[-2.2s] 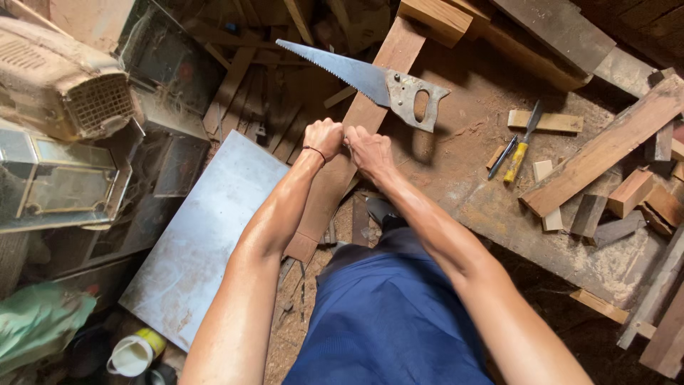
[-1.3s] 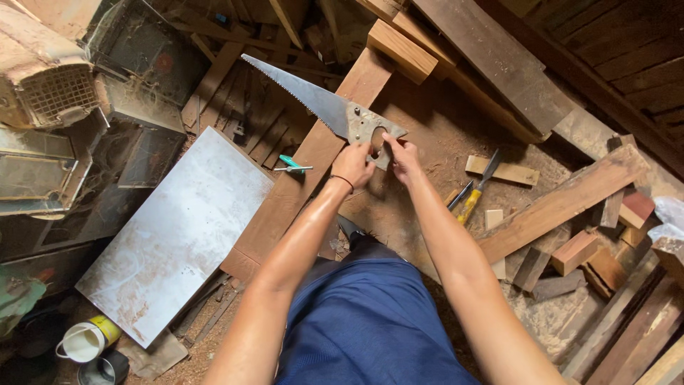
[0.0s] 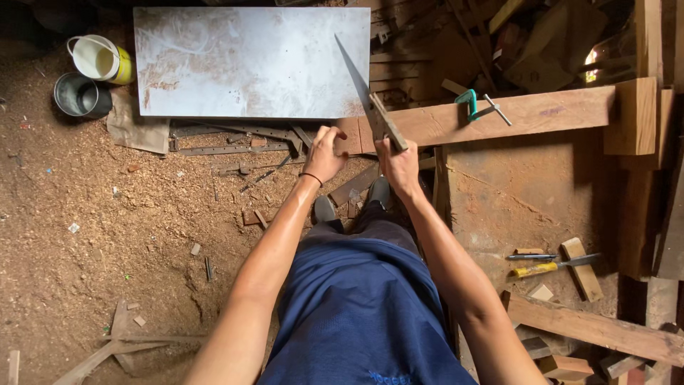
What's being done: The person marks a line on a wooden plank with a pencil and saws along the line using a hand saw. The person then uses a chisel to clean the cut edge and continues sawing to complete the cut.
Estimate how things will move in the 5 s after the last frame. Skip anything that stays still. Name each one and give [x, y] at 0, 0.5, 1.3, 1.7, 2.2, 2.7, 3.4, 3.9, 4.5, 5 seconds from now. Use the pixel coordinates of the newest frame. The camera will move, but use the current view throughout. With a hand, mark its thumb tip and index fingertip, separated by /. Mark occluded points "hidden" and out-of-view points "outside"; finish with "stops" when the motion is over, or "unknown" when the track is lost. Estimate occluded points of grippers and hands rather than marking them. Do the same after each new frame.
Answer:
hand saw with wooden handle: [374, 105] [365, 113] [366, 130] [369, 123] [365, 124] [369, 144] [373, 158] [376, 170] [364, 140] [363, 143]
left hand: [343, 156]/[341, 138] [340, 165]/[343, 137] [334, 156]/[344, 121] [339, 144]/[346, 128] [346, 156]/[345, 117] [345, 157]/[345, 113] [345, 152]/[344, 108] [345, 153]/[344, 105] [343, 146]/[346, 109] [340, 142]/[345, 114]
right hand: [383, 136]/[373, 147] [370, 144]/[369, 162] [375, 161]/[374, 179] [372, 154]/[373, 159] [369, 158]/[370, 162] [370, 179]/[372, 188] [371, 198]/[374, 206] [376, 210]/[379, 223] [363, 187]/[360, 197] [365, 186]/[365, 202]

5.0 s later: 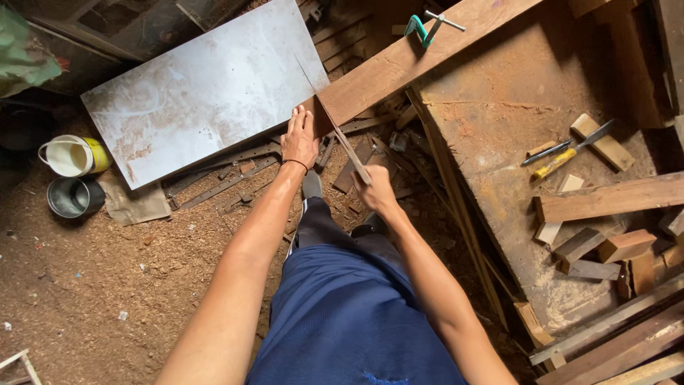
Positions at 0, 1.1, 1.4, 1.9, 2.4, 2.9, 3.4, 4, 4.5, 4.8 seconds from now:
hand saw with wooden handle: [339, 133] [340, 122] [344, 135] [346, 138] [353, 142] [349, 142] [350, 143] [334, 121] [336, 128] [368, 166]
right hand: [357, 172]/[363, 187] [354, 150]/[362, 160] [356, 168]/[363, 178] [363, 171]/[369, 182] [369, 179]/[375, 182] [364, 176]/[366, 188] [367, 182]/[374, 191] [346, 152]/[349, 166] [348, 160]/[355, 174] [387, 211]/[390, 225]

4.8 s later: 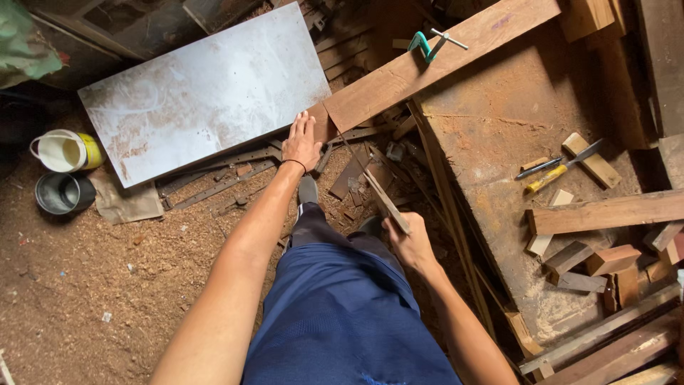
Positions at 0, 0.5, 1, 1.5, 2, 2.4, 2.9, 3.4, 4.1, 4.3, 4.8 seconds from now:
hand saw with wooden handle: [369, 175] [369, 174] [370, 187] [369, 182] [373, 186] [357, 159] [359, 163] [359, 162] [357, 163] [337, 128] [335, 123]
right hand: [387, 220]/[389, 234] [383, 214]/[387, 226] [384, 226]/[391, 238] [384, 224]/[388, 236] [388, 227]/[390, 239] [369, 193]/[375, 205] [373, 200]/[377, 211] [370, 200]/[375, 210] [372, 201]/[375, 213] [349, 157]/[353, 176] [342, 149]/[351, 163]

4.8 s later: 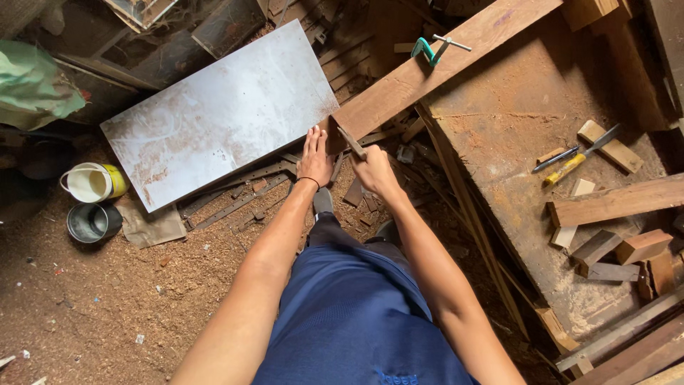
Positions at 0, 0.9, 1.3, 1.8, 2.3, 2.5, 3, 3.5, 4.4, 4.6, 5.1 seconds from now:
hand saw with wooden handle: [344, 135] [355, 145] [378, 165] [378, 159] [383, 167] [350, 133] [347, 130] [350, 133] [371, 148] [353, 129] [359, 143]
right hand: [353, 159]/[362, 171] [367, 171]/[372, 179] [394, 189]/[396, 199] [393, 178]/[386, 185] [403, 195]/[399, 200] [357, 143]/[355, 149] [355, 140]/[352, 144] [359, 144]/[358, 146] [399, 179]/[383, 163] [369, 153]/[364, 148] [378, 166]/[373, 162]

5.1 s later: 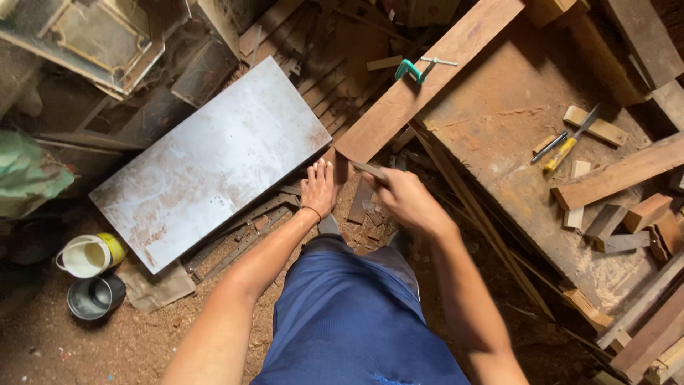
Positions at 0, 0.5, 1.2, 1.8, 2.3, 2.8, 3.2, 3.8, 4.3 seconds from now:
hand saw with wooden handle: [359, 166] [356, 166] [386, 180] [364, 169] [389, 195] [396, 197] [413, 203] [380, 182] [383, 184]
right hand: [382, 185]/[375, 182] [375, 182]/[372, 188] [421, 202]/[404, 197] [377, 187]/[381, 196] [408, 222]/[420, 244] [419, 224]/[435, 245] [432, 228]/[442, 247] [397, 205]/[407, 221] [398, 205]/[408, 220]

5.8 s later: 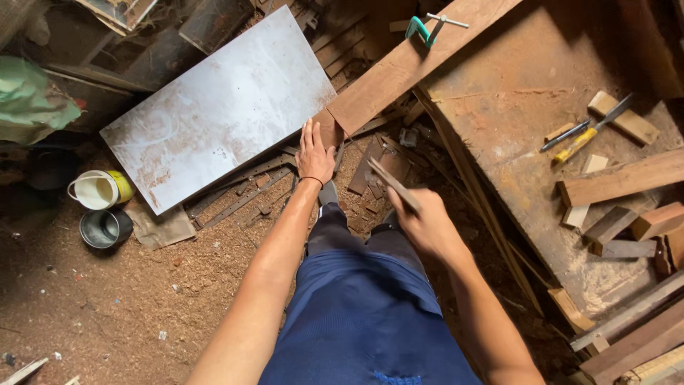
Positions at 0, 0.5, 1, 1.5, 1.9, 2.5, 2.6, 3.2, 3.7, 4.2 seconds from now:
hand saw with wooden handle: [378, 169] [359, 159] [370, 167] [374, 169] [378, 178] [355, 151] [338, 128] [328, 113] [336, 127] [363, 148]
right hand: [387, 192]/[398, 207] [374, 196]/[373, 196] [379, 195]/[389, 212] [385, 192]/[394, 207] [390, 205]/[393, 212] [367, 176]/[369, 189] [339, 138]/[348, 157] [323, 112]/[336, 120] [343, 143]/[343, 143] [371, 172]/[372, 175]

